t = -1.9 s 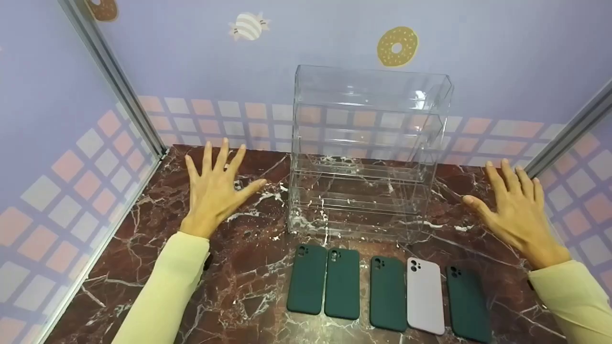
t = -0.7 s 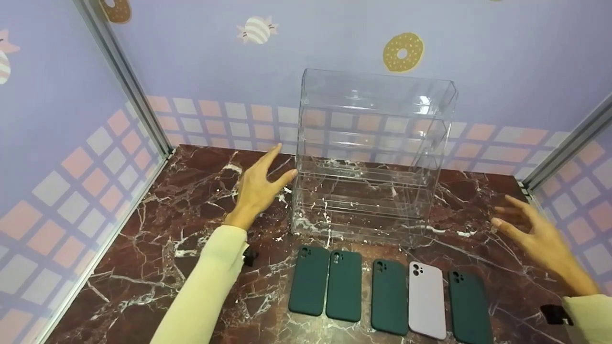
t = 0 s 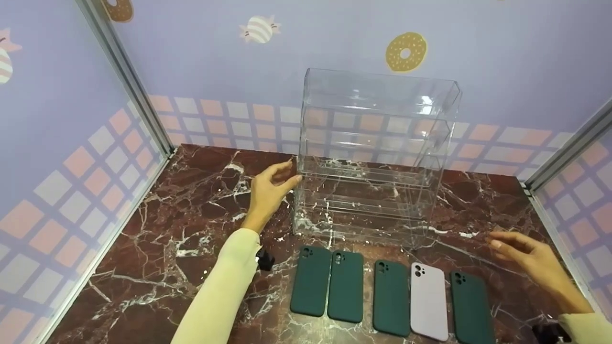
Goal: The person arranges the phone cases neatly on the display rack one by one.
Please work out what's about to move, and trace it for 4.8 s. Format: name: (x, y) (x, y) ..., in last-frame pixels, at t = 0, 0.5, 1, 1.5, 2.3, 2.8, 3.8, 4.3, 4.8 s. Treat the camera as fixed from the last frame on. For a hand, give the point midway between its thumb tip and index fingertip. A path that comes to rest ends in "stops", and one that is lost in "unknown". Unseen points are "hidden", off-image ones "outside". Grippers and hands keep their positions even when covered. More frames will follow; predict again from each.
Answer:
dark green phone case: (471, 308) (471, 308) (471, 308) (472, 307) (472, 305) (480, 289) (466, 235) (443, 189) (433, 132)
right hand: (487, 234) (478, 254) (469, 270) (466, 277) (471, 275) (480, 254) (488, 209) (470, 162) (458, 104)

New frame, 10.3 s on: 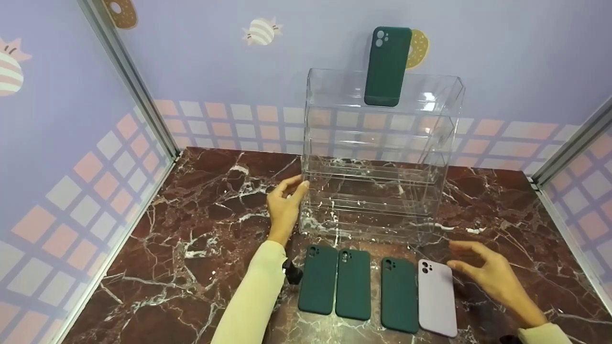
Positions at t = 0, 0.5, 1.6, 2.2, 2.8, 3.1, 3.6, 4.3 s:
pale lilac phone case: (437, 297) (437, 297) (437, 299) (440, 290) (443, 266) (441, 245) (430, 197) (416, 132)
right hand: (445, 249) (439, 265) (440, 272) (449, 258) (461, 239) (463, 222) (454, 174) (441, 106)

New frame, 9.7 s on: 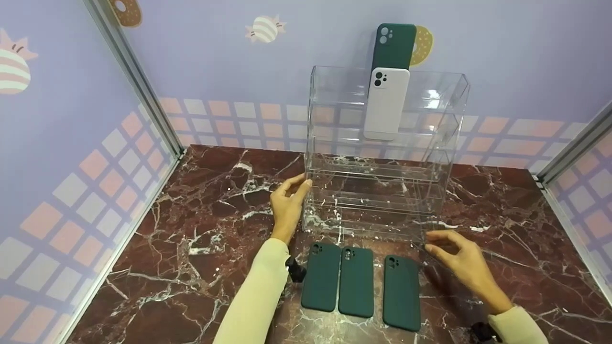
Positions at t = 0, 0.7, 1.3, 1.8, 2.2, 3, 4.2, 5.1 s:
dark green phone case: (402, 292) (402, 292) (402, 293) (401, 292) (404, 291) (408, 260) (407, 167) (398, 133)
right hand: (422, 237) (407, 259) (407, 264) (407, 263) (411, 259) (422, 230) (429, 143) (418, 105)

